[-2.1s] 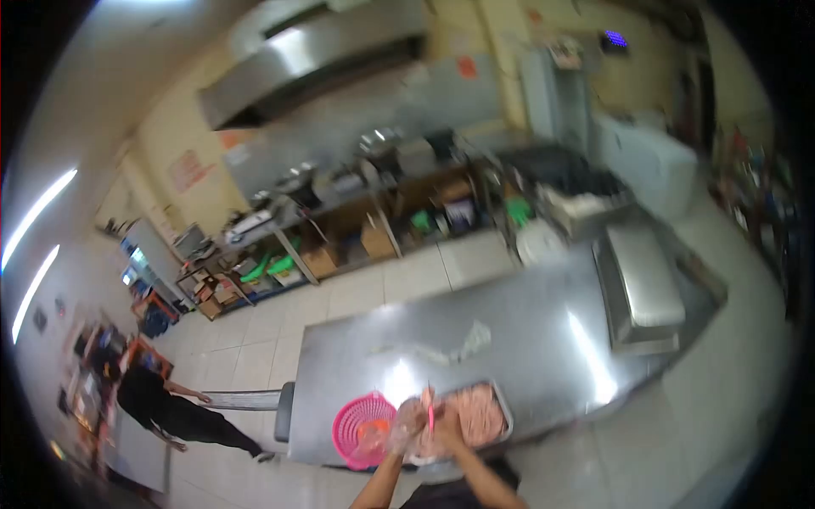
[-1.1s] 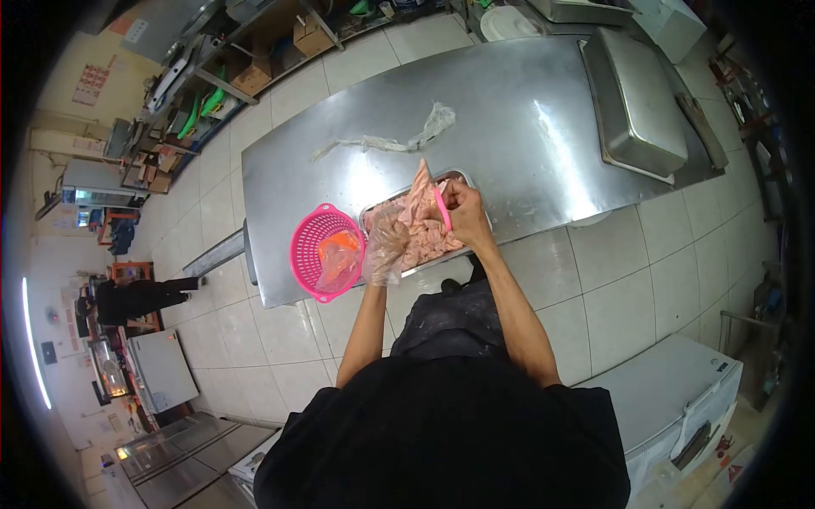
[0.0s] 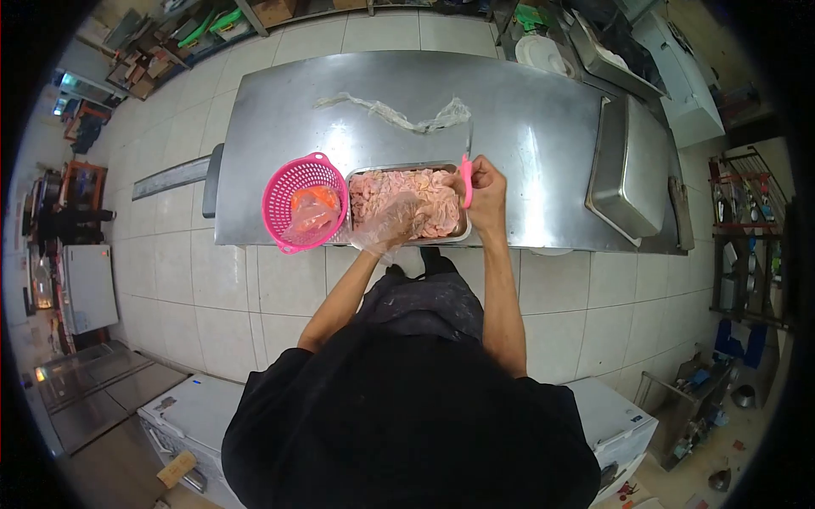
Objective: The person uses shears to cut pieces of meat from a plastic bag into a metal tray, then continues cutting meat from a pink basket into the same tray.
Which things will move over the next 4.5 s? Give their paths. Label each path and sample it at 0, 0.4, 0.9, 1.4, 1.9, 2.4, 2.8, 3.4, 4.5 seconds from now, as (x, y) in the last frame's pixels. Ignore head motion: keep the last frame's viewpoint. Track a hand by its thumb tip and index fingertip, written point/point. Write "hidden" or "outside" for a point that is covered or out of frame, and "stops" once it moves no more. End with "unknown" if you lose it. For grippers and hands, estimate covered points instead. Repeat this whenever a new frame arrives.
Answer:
pink-handled kitchen shears: (466, 172) (467, 231) (426, 235) (404, 216) (381, 226) (359, 225) (367, 226) (384, 222) (431, 232)
raw chicken piece: hidden (417, 192) (386, 145) (362, 154) (357, 151) (343, 195) (349, 200) (369, 196) hidden
left hand: (423, 217)/(426, 203) (419, 192)/(424, 184) (415, 171)/(404, 144) (376, 191)/(374, 156) (382, 191)/(368, 152) (343, 202)/(346, 188) (353, 205)/(354, 203) (369, 208)/(368, 200) (321, 213)/(321, 211)
right hand: (443, 176)/(464, 179) (451, 235)/(469, 242) (419, 240)/(419, 242) (392, 220)/(393, 215) (377, 243)/(351, 213) (345, 242)/(350, 226) (349, 242)/(363, 231) (369, 230)/(380, 229) (417, 238)/(423, 237)

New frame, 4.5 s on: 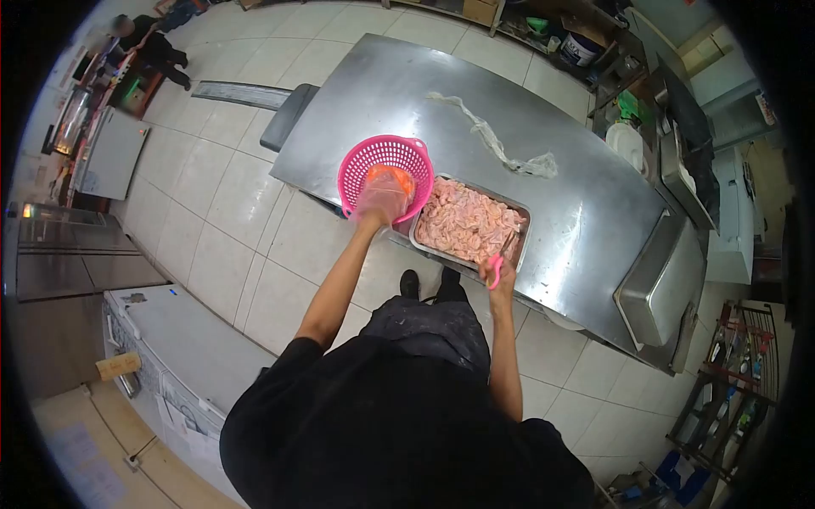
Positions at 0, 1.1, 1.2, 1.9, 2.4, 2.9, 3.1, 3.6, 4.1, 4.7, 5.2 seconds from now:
pink-handled kitchen shears: (498, 262) (521, 254) (520, 251) (534, 267) (516, 267) (500, 262) (489, 258) (507, 273) (515, 276) (507, 265) (506, 279)
left hand: (401, 197)/(401, 195) (404, 196)/(395, 198) (399, 195)/(391, 199) (426, 203)/(425, 191) (406, 187)/(388, 183) (381, 186)/(383, 188) (375, 165)/(379, 161) (410, 195)/(409, 188) (404, 183)/(394, 180) (393, 177)/(392, 165) (395, 187)/(393, 185)
right hand: (484, 262)/(488, 263) (508, 256)/(518, 259) (506, 254)/(521, 256) (519, 269)/(535, 271) (502, 270)/(518, 270) (485, 269)/(503, 266) (474, 267)/(490, 258) (494, 282)/(508, 275) (501, 285)/(520, 283) (494, 277)/(512, 267) (493, 290)/(512, 282)

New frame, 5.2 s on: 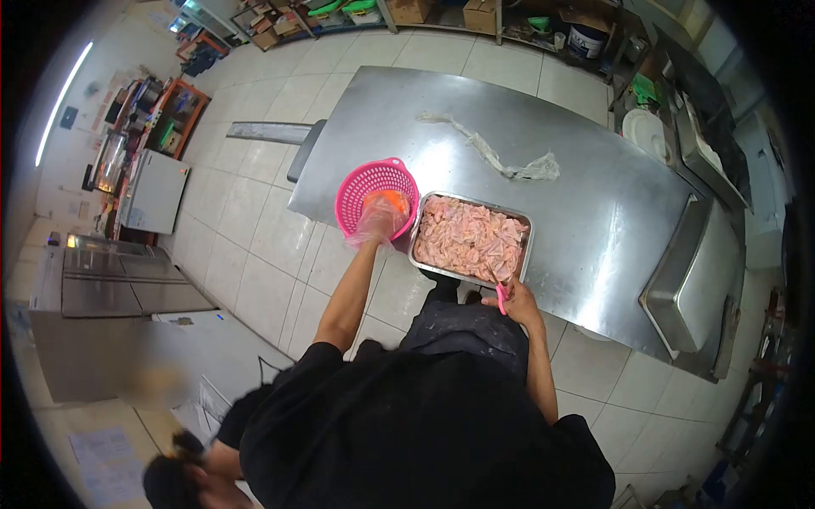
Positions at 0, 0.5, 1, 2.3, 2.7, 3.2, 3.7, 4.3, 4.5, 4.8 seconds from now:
pink-handled kitchen shears: (500, 291) (504, 286) (502, 282) (478, 251) (497, 256) (529, 262) (507, 252) (511, 257) (497, 239) (501, 227)
raw chicken piece: hidden hidden (368, 212) (468, 217) (504, 222) (534, 232) (515, 227) (498, 221) (496, 216) (509, 210)
left hand: (391, 210)/(390, 208) (388, 219)/(383, 221) (374, 210)/(375, 209) (467, 226)/(467, 212) (506, 246)/(511, 226) (542, 230)/(524, 245) (510, 243)/(508, 232) (497, 241)/(489, 230) (498, 235)/(492, 226) (504, 221)/(501, 218)
right hand: (486, 304)/(509, 294) (490, 297)/(514, 291) (487, 294)/(510, 283) (457, 259)/(473, 250) (482, 255)/(490, 249) (514, 263)/(523, 266) (505, 255)/(505, 268) (500, 261)/(498, 270) (493, 244)/(494, 255) (501, 239)/(499, 244)

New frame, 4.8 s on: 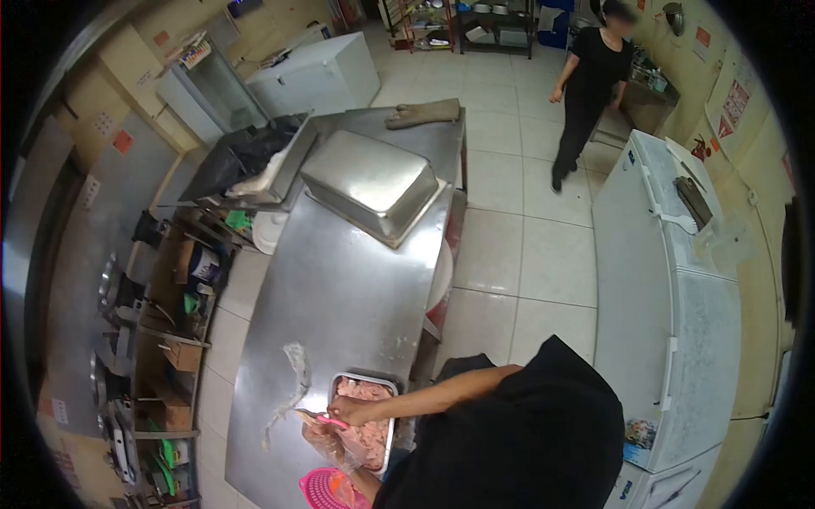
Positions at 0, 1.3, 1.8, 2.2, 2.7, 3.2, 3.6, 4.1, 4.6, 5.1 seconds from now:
pink-handled kitchen shears: (325, 420) (320, 427) (330, 439) (333, 441) (336, 436) (336, 418) (372, 378) (388, 366) (366, 383) (379, 386)
raw chicken piece: (307, 417) (310, 427) (314, 444) (319, 445) (324, 441) (346, 431) hidden hidden hidden hidden
left hand: (313, 425)/(317, 419) (320, 434)/(320, 439) (330, 445)/(332, 454) (331, 450)/(335, 457) (336, 449)/(340, 454) (350, 439)/(354, 441) (358, 428)/(345, 425) (358, 475)/(358, 477) (356, 479)/(357, 481) outside
right hand: (334, 419)/(339, 421) (320, 437)/(325, 434) (338, 452)/(338, 438) (340, 453)/(339, 438) (340, 447)/(342, 436) (337, 429)/(344, 424) (370, 390)/(380, 384) (386, 376)/(393, 372) (368, 393)/(374, 387) (381, 398)/(385, 392)

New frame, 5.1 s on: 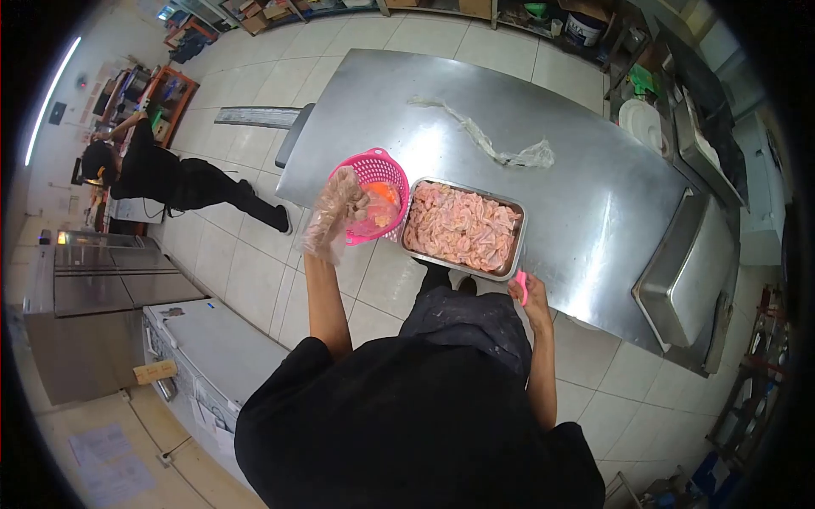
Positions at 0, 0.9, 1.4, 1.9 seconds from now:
pink-handled kitchen shears: (522, 279) (526, 285) (517, 279) (446, 246)
raw chicken piece: hidden hidden (353, 187) (431, 198)
left hand: (351, 182)/(352, 185) (383, 216)/(384, 217) (354, 195)/(360, 184) (420, 205)/(420, 197)
right hand: (508, 280)/(513, 283) (511, 289)/(525, 290) (500, 288)/(517, 284) (441, 262)/(436, 252)

